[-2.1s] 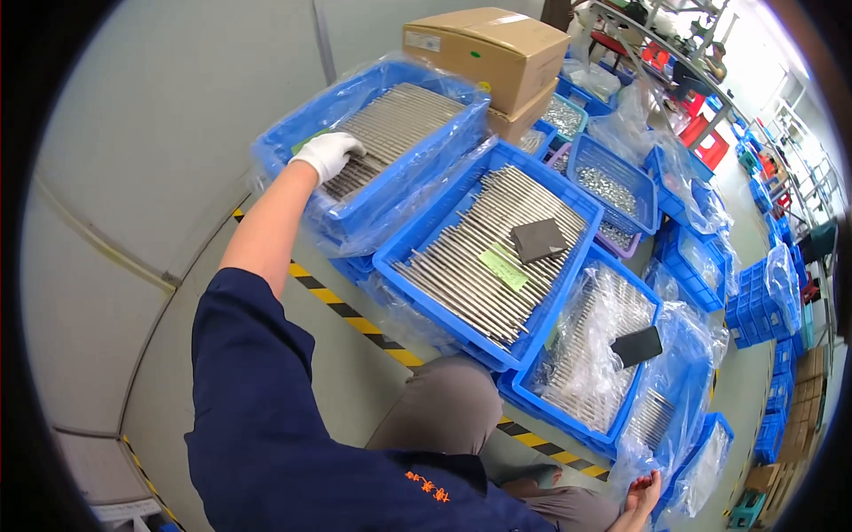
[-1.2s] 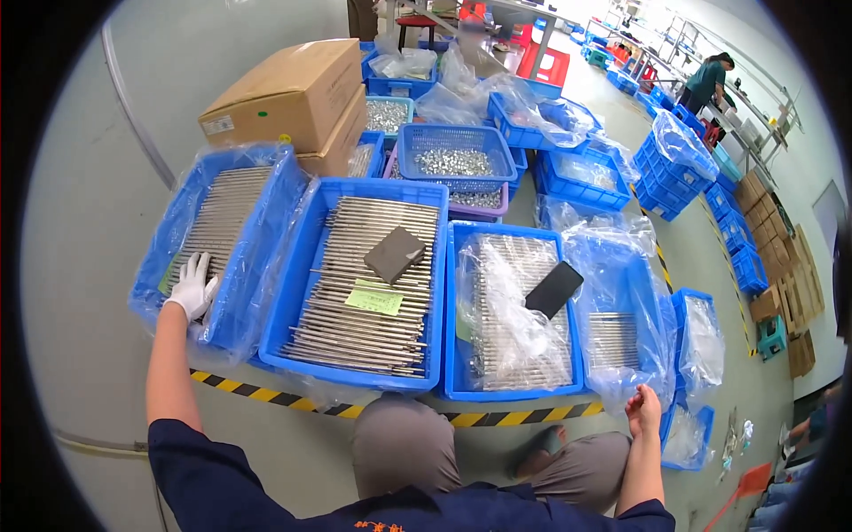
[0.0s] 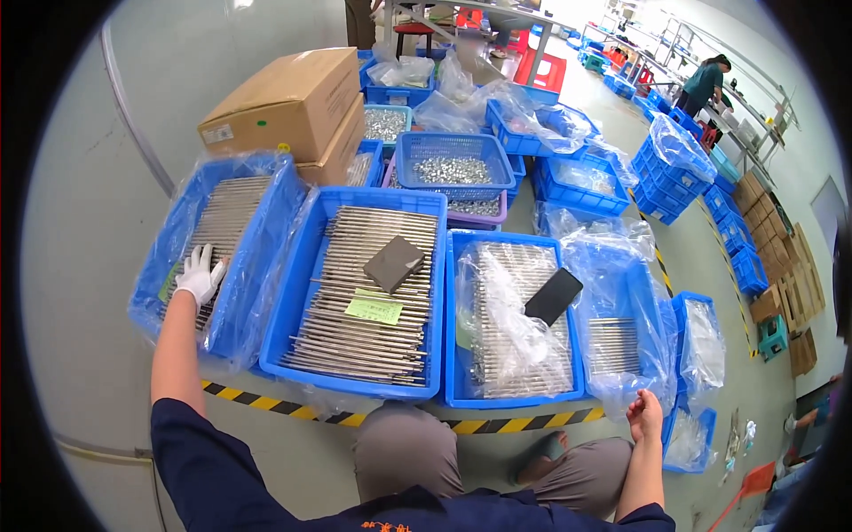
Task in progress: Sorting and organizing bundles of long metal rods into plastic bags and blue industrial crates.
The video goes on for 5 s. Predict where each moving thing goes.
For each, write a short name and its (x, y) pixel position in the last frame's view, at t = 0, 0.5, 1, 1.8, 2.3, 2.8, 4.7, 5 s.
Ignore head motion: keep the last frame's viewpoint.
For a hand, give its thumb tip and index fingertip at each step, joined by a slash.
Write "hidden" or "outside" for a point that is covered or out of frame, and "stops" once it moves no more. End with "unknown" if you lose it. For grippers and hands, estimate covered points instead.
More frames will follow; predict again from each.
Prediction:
left hand: (224, 263)/(206, 245) (226, 261)/(208, 244) (219, 242)/(219, 247) (565, 427)/(575, 419) (568, 398)/(575, 389) (566, 387)/(575, 376) unknown
right hand: (645, 389)/(641, 392) (644, 390)/(638, 392) (645, 392)/(640, 394) (631, 382)/(626, 382) (589, 374)/(584, 361) (589, 370)/(587, 359) (582, 369)/(576, 360) (583, 369)/(575, 362)

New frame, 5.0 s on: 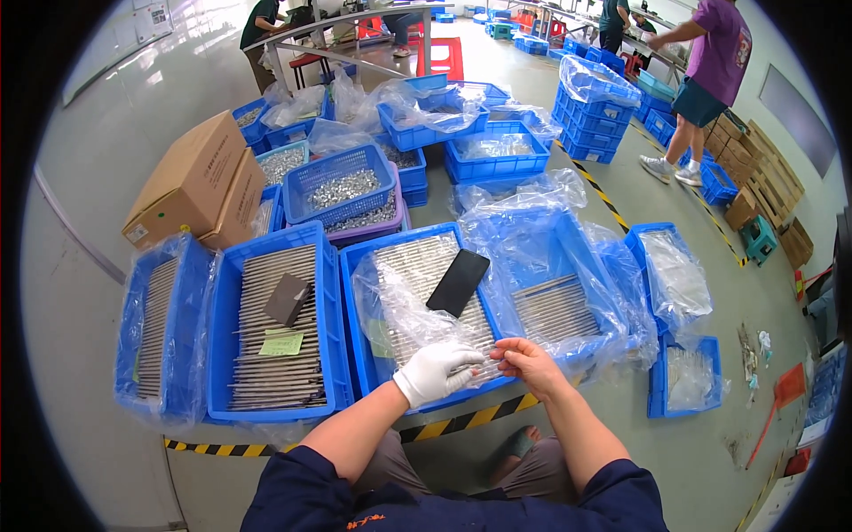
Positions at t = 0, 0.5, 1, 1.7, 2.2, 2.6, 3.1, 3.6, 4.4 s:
left hand: (474, 371)/(481, 358) (472, 369)/(480, 356) (471, 369)/(478, 355) (469, 369)/(476, 357) (471, 367)/(479, 355) (464, 361)/(469, 348) (465, 356)/(471, 344) (468, 332)/(474, 324) (521, 310)/(519, 291)
right hand: (507, 350)/(497, 345) (507, 349)/(499, 346) (507, 348)/(498, 346) (656, 487)/(635, 513) unknown

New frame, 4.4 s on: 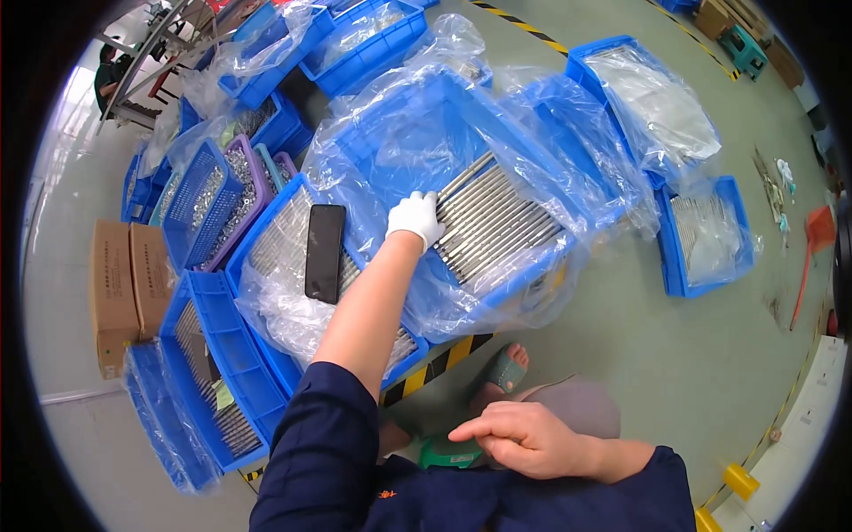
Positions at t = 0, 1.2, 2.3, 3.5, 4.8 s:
bundle of long metal rods: (466, 181) (467, 188) (362, 330) (317, 356) (305, 354)
left hand: (441, 224)/(432, 198) (436, 201)/(434, 197) (359, 402)/(355, 378) (336, 399)/(354, 396) (327, 401)/(338, 392)
right hand: (492, 444)/(462, 434) (480, 416)/(453, 414) (411, 375)/(408, 341) (347, 306)/(347, 317) (366, 299)/(350, 285)

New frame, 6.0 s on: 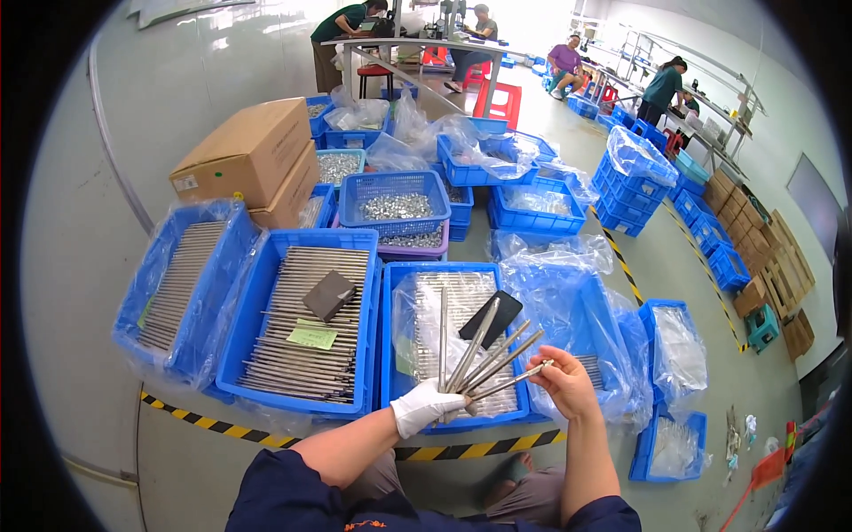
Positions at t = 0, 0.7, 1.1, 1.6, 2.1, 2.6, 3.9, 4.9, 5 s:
bundle of long metal rods: (473, 367) (467, 360) (460, 356) (455, 354) (461, 376) (461, 376) (448, 357) (454, 386) (466, 382)
left hand: (468, 398)/(472, 408) (474, 394)/(477, 397) (469, 388)/(475, 386) (459, 381)/(466, 382) (469, 403)/(463, 407) (470, 406)/(467, 405) (462, 386)/(470, 375) (459, 413)/(453, 415) (466, 413)/(457, 415)
right hand: (547, 364)/(541, 350) (485, 384)/(478, 380) (504, 380)/(494, 380) (454, 458)/(441, 463) (566, 352)/(554, 345) (535, 378)/(533, 369) (441, 492)/(435, 488) (530, 368)/(527, 359) (531, 376)/(527, 367)

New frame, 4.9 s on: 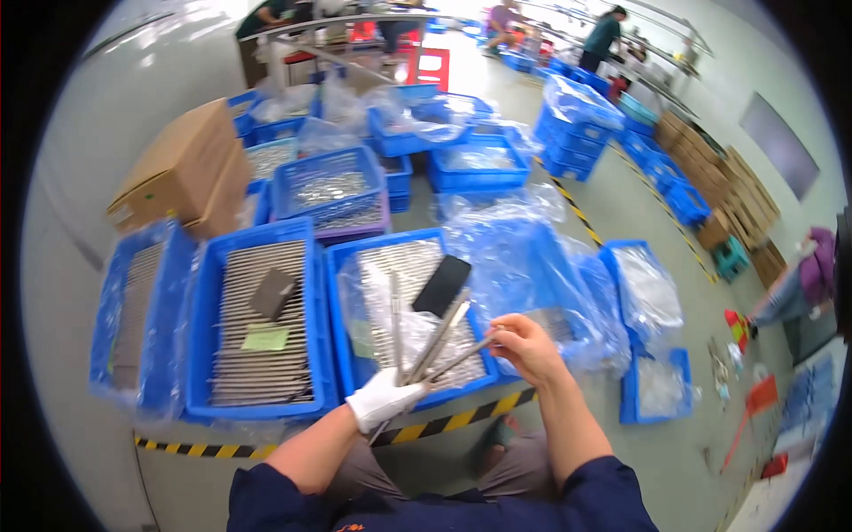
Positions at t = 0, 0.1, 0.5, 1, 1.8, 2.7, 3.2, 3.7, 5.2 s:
bundle of long metal rods: (421, 362) (432, 356) (421, 349) (413, 346) (415, 349) (429, 374) (428, 373) (423, 365) (430, 371)
left hand: (432, 390)/(426, 391) (438, 388)/(430, 392) (433, 373)/(434, 376) (430, 368)/(432, 360) (424, 368)/(429, 358) (438, 392)/(434, 400) (438, 392)/(443, 393) (441, 376)/(444, 372) (442, 398)/(454, 386)
right hand: (497, 331)/(492, 322) (499, 340)/(494, 331) (461, 357)/(455, 349) (447, 379)/(442, 387) (472, 356)/(464, 358) (497, 342)/(491, 336) (494, 345)/(488, 338) (470, 350)/(461, 345) (528, 315)/(517, 312)

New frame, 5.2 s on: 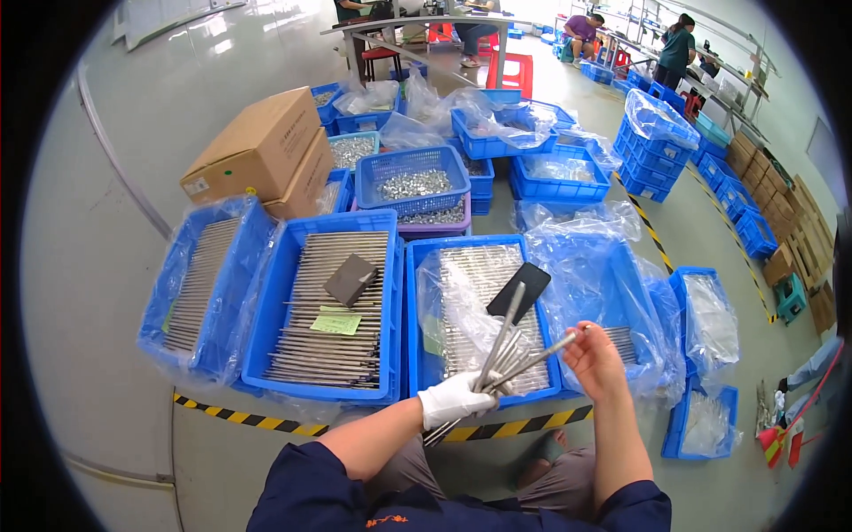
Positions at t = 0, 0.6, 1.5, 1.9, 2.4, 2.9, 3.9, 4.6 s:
bundle of long metal rods: (489, 375) (493, 384) (482, 382) (476, 370) (462, 358) (502, 413) (509, 404) (481, 396)
left hand: (496, 403)/(509, 393) (500, 411)/(511, 405) (492, 391)/(493, 389) (484, 371)/(487, 354) (477, 365)/(476, 339) (488, 433)/(504, 431) (493, 423)/(507, 424) (505, 407)/(513, 381)
right hand: (590, 330)/(579, 326) (585, 350)/(578, 341) (501, 373)/(494, 366) (491, 389)/(483, 398) (445, 466)/(440, 472) (581, 336)/(573, 333) (567, 363)/(560, 354) (572, 344)/(562, 347)

